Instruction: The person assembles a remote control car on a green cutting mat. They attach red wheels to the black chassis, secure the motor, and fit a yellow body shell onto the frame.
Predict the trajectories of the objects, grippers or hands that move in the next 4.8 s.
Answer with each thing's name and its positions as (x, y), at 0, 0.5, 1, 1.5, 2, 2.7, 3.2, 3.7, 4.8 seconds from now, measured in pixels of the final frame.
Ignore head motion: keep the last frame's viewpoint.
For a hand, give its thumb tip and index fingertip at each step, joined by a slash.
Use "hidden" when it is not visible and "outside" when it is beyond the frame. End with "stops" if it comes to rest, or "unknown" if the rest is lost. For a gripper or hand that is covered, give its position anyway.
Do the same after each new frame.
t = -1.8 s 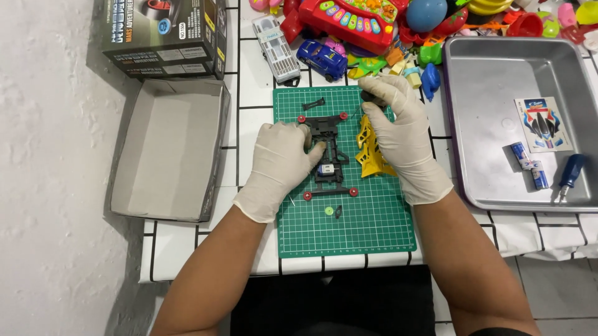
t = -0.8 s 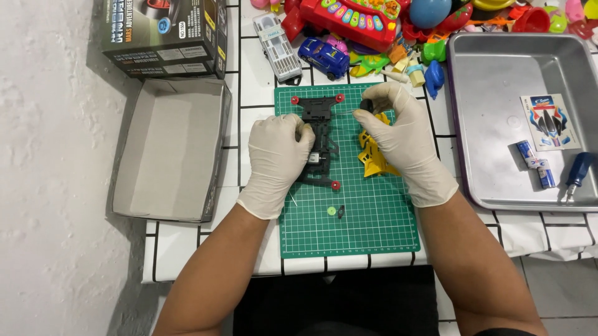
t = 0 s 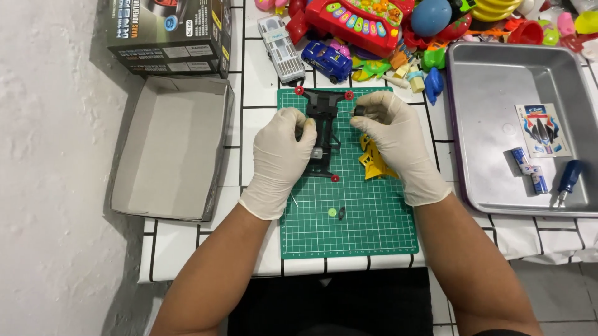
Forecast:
black car chassis with red rollers: (320, 133) (325, 128) (328, 129) (330, 129) (330, 129) (331, 128) (334, 130) (359, 120) (397, 106)
black wheel with axle: (360, 111) (363, 106) (360, 106) (357, 107) (357, 109) (360, 108) (362, 110) (380, 90) (423, 73)
left hand: (308, 121)/(303, 133) (320, 117)/(307, 110) (324, 119)/(315, 104) (328, 120)/(316, 104) (328, 121)/(316, 103) (328, 121)/(316, 102) (331, 123)/(319, 102) (361, 112)/(345, 90) (347, 102)/(344, 83)
right hand: (346, 121)/(357, 100) (353, 112)/(361, 95) (353, 113)/(360, 95) (349, 113)/(355, 99) (352, 111)/(356, 101) (355, 112)/(359, 102) (353, 112)/(358, 101) (366, 101)/(379, 90) (405, 81)/(423, 74)

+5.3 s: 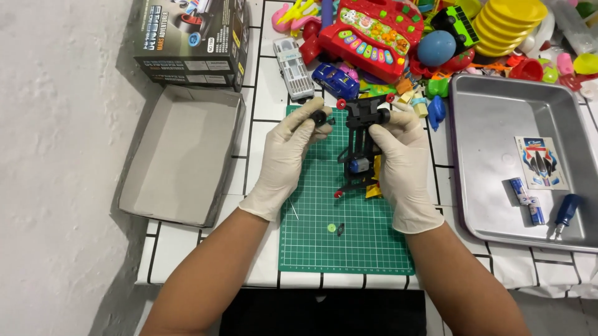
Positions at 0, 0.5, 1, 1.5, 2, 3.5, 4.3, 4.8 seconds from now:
black car chassis with red rollers: (362, 145) (356, 147) (354, 146) (353, 147) (352, 148) (349, 151) (346, 145) (338, 141)
black wheel with axle: (383, 116) (379, 119) (378, 120) (377, 122) (374, 124) (372, 127) (371, 124) (362, 118)
black wheel: (319, 118) (330, 126) (328, 127) (329, 128) (329, 130) (329, 130) (328, 121) (320, 115)
left hand: (314, 119)/(320, 99) (332, 131)/(331, 110) (331, 133)/(329, 112) (335, 135)/(330, 117) (337, 137)/(331, 122) (335, 135)/(331, 123) (346, 141)/(340, 130) (337, 135)/(332, 129)
right hand: (367, 120)/(383, 110) (364, 124)/(380, 114) (364, 128)/(380, 119) (361, 130)/(377, 122) (359, 132)/(375, 125) (357, 135)/(373, 129) (357, 132)/(378, 119) (388, 121)/(388, 121)

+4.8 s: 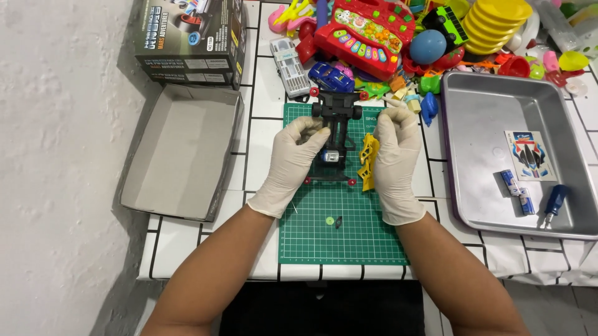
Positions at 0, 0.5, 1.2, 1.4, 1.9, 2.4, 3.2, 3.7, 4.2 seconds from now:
black car chassis with red rollers: (335, 134) (332, 134) (329, 141) (329, 146) (329, 155) stops
black wheel with axle: (357, 112) (355, 111) (344, 121) (344, 127) (344, 135) stops
black wheel: (317, 110) (313, 109) (313, 117) (314, 121) (312, 133) (313, 135) (313, 140) stops
black wheel: hidden hidden (394, 124) (397, 128) (397, 129) (397, 129) (400, 125) (408, 117) (394, 122)
thin metal axle: (295, 207) (295, 207) (295, 207) (295, 207) (295, 207) (295, 207) (295, 207) (293, 204) (298, 157)
left hand: (333, 129)/(328, 123) (329, 127)/(325, 124) (328, 134)/(323, 134) (329, 139)/(322, 140) (326, 153)/(319, 154) (325, 156)/(318, 154) (309, 152)/(313, 150) (288, 197)/(287, 197) (287, 155)/(293, 159)
right hand: (382, 114)/(383, 114) (379, 120)/(382, 110) (389, 127)/(384, 115) (387, 126)/(382, 119) (385, 128)/(382, 118) (384, 127)/(383, 120) (387, 126)/(385, 119) (396, 113)/(397, 104) (372, 118)/(378, 111)

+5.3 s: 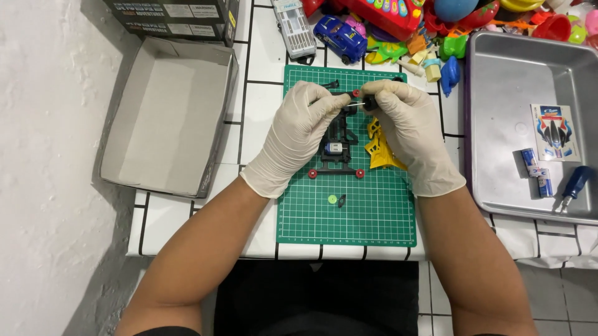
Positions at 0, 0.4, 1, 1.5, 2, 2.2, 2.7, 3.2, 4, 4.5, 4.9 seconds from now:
black car chassis with red rollers: (336, 131) (336, 131) (336, 131) (336, 131) (337, 132) (335, 131) (312, 138) (307, 144) (313, 136) (307, 137) (307, 137)
black wheel with axle: (352, 110) (352, 110) hidden hidden (354, 110) (350, 109) (305, 113) hidden hidden (280, 129) (280, 129)
black wheel: (370, 102) (369, 101) (360, 100) (357, 106) (407, 84) (420, 80) (428, 78) (437, 74) (414, 97) (378, 170) (366, 172)
thin metal axle: (354, 105) (354, 105) (345, 106) (345, 113) (385, 93) (396, 85) (411, 71) (417, 69) (381, 124) (359, 157) (353, 160)
yellow car body shell: (381, 146) (381, 146) (381, 146) (381, 146) (381, 146) (381, 146) (381, 146) (381, 146) (381, 146) (381, 146) (389, 129)
left hand: (346, 101)/(341, 104) (344, 103)/(346, 100) (335, 104)/(335, 107) (338, 111)/(338, 117) (324, 117)/(348, 101) (325, 124)/(345, 111) (300, 127)/(300, 118) (316, 169)/(326, 135) (333, 155)/(316, 116) (334, 207)/(331, 192) (334, 203)/(328, 195)
right hand: (374, 92)/(365, 88) (370, 92)/(371, 85) (360, 106)/(364, 89) (356, 111)/(358, 96) (413, 85)/(399, 72) (424, 80)/(411, 70) (431, 79)/(419, 68) (443, 71)/(437, 60) (402, 101)/(414, 84) (371, 170)/(373, 164) (358, 172)/(362, 165)

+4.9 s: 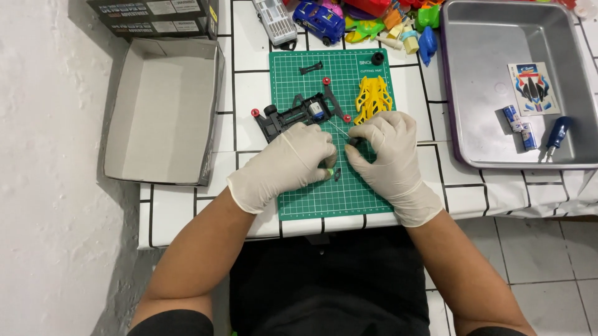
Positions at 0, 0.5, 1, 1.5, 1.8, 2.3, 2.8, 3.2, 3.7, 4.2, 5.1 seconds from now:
black car chassis with red rollers: (297, 116) (297, 116) (299, 117) (304, 113) (305, 115) (304, 115) (305, 118) (306, 118) (309, 118) (309, 118) (306, 105)
black wheel: hidden hidden (286, 141) hidden hidden hidden hidden hidden hidden hidden (312, 134)
black wheel: (356, 142) (350, 140) (351, 141) (349, 138) (347, 139) (341, 138) (337, 137) (335, 130) (335, 129) (335, 128) (341, 91)
thin metal axle: (342, 131) (337, 125) (336, 129) (336, 122) (334, 123) (328, 122) (326, 119) (325, 113) (326, 111) (326, 110) (319, 80)
small green gear: (331, 173) (319, 132) (306, 85) (308, 88) (309, 89) (310, 92) hidden hidden hidden hidden (301, 73)
yellow car body shell: (374, 99) (375, 98) (376, 98) (376, 98) (377, 97) (393, 101) (400, 105) (405, 111) (394, 118) stops
left hand: (330, 176)/(323, 169) (328, 174)/(325, 174) (309, 88)/(308, 84) (312, 89)/(316, 84) (310, 90)/(315, 85) (310, 92)/(316, 87) (312, 96)/(318, 93) (312, 96)/(318, 95) (315, 95)/(322, 91) (315, 94)/(323, 89) (302, 76)/(301, 71)
right hand: (349, 143)/(352, 135) (343, 146)/(347, 135) (343, 145)/(347, 134) (341, 144)/(345, 132) (340, 145)/(344, 131) (338, 145)/(340, 130) (338, 140)/(341, 134) (337, 133)/(337, 126) (336, 133)/(336, 125) (336, 130)/(336, 122) (346, 90)/(344, 80)

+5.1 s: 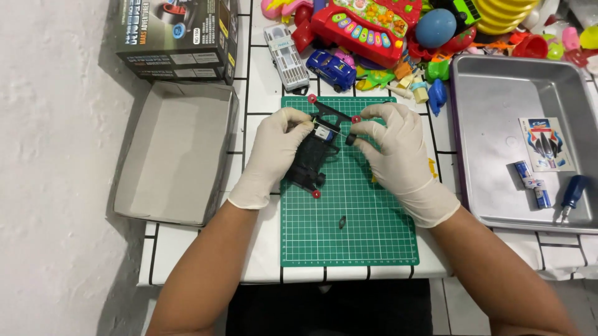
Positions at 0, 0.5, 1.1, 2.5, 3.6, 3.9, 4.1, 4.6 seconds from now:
black car chassis with red rollers: (316, 149) (310, 130) (320, 136) (328, 141) (335, 139) (340, 137) (334, 141) (339, 110)
black wheel with axle: hidden hidden hidden (310, 169) (316, 167) (317, 166) (307, 165) (313, 101)
black wheel: (320, 179) (328, 153) (339, 157) (348, 164) (353, 161) (357, 167) (345, 174) (341, 147)
black wheel: (350, 139) (342, 103) (354, 111) (357, 114) (359, 111) (364, 112) (363, 119) (371, 109)
thin metal axle: (329, 128) (318, 104) (328, 112) (332, 117) (338, 115) (346, 111) (344, 116) (361, 91)
small green gear: (312, 119) (300, 105) hidden (315, 119) (325, 119) (332, 110) (329, 112) (352, 82)
left hand: (313, 124)/(312, 118) (304, 108)/(299, 92) (313, 114)/(309, 99) (315, 119)/(314, 109) (311, 116)/(321, 105) (312, 122)/(322, 104) (311, 120)/(321, 106) (345, 150)/(331, 93)
right hand: (355, 138)/(354, 130) (338, 107)/(343, 88) (352, 114)/(356, 97) (355, 117)/(357, 104) (357, 112)/(367, 94) (360, 114)/(365, 82) (358, 123)/(364, 78) (378, 108)/(374, 85)

